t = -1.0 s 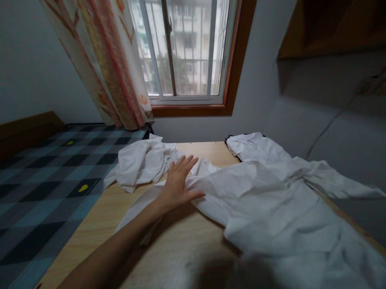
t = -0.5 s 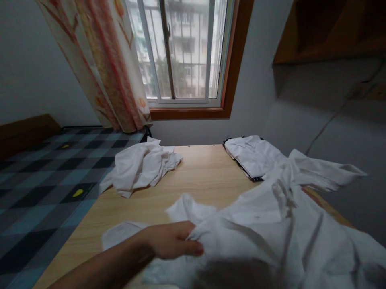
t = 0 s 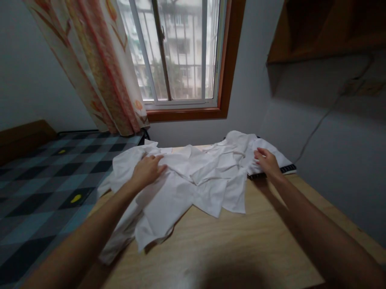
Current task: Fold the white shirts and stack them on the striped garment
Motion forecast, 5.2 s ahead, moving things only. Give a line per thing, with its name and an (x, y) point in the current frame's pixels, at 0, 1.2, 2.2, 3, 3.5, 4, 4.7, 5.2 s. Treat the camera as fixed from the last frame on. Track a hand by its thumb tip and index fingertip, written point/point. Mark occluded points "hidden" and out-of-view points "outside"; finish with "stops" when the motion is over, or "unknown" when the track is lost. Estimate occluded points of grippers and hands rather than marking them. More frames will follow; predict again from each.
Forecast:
white button-up shirt: (190, 177) (213, 186) (208, 195) (209, 206) (209, 213) (209, 213) (215, 208) (215, 208)
left hand: (165, 164)/(162, 156) (209, 284)/(208, 281) (117, 142)/(103, 136) (169, 240)/(179, 214) unknown
right hand: (252, 151)/(253, 148) (298, 166)/(300, 164) (270, 203)/(274, 208) (288, 206)/(288, 198) (302, 206)/(303, 210) (284, 168)/(288, 162) (294, 145)/(296, 146) (277, 137)/(286, 126)

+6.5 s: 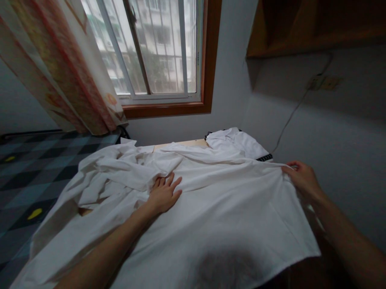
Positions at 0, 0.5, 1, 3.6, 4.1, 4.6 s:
white button-up shirt: (205, 209) (177, 211) (182, 211) (204, 182) (209, 196) (197, 193)
left hand: (179, 190)/(180, 179) (223, 182)/(216, 176) (176, 164)/(173, 162) (157, 142)/(148, 135) (167, 200)/(159, 191) unknown
right hand: (282, 166)/(285, 166) (207, 246)/(198, 246) (240, 266)/(214, 238) (220, 132)/(223, 118) (251, 186)/(257, 173) (274, 169)/(273, 165)

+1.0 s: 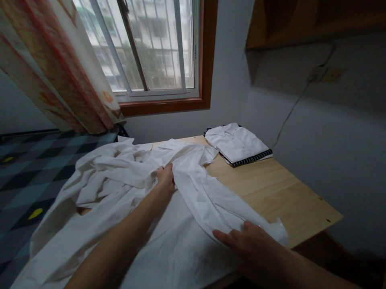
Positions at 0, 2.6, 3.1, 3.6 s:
white button-up shirt: (181, 209) (203, 179) (208, 192) (197, 190)
left hand: (174, 161)/(171, 160) (153, 140)/(144, 132) (166, 198)/(158, 189) unknown
right hand: (240, 261)/(214, 234) (219, 128)/(222, 113) (250, 182)/(256, 169) (274, 164)/(273, 161)

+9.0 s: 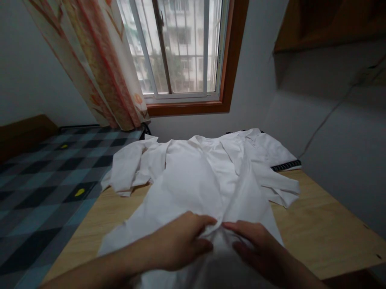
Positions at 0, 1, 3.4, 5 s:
left hand: (210, 251)/(217, 235) outside (158, 149)/(156, 141) (172, 141)/(169, 135)
right hand: (242, 242)/(228, 226) (232, 265)/(214, 244) unknown

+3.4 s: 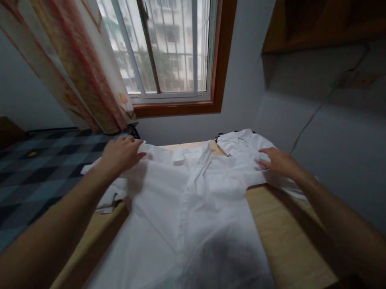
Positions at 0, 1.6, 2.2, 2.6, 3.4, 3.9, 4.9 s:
white button-up shirt: (190, 213) (196, 207) (197, 205) (198, 204) (197, 206) (197, 207) (198, 212)
left hand: (146, 156)/(143, 148) (161, 146)/(158, 140) unknown

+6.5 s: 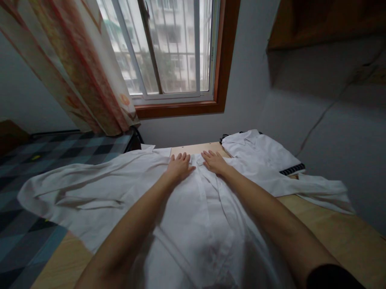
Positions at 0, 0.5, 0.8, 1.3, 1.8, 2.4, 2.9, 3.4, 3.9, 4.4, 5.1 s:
left hand: (195, 166)/(191, 156) (194, 171)/(192, 170) (192, 159)/(190, 155) (194, 159)/(195, 159) (195, 159)/(196, 158) (197, 159)/(197, 161) (198, 161)/(200, 163) (198, 161)/(199, 164) (196, 161)/(198, 162) (197, 160)/(197, 160) (196, 158)/(193, 159)
right hand: (205, 162)/(201, 154) (206, 156)/(207, 152) (197, 160)/(201, 157) (201, 156)/(201, 159) stops

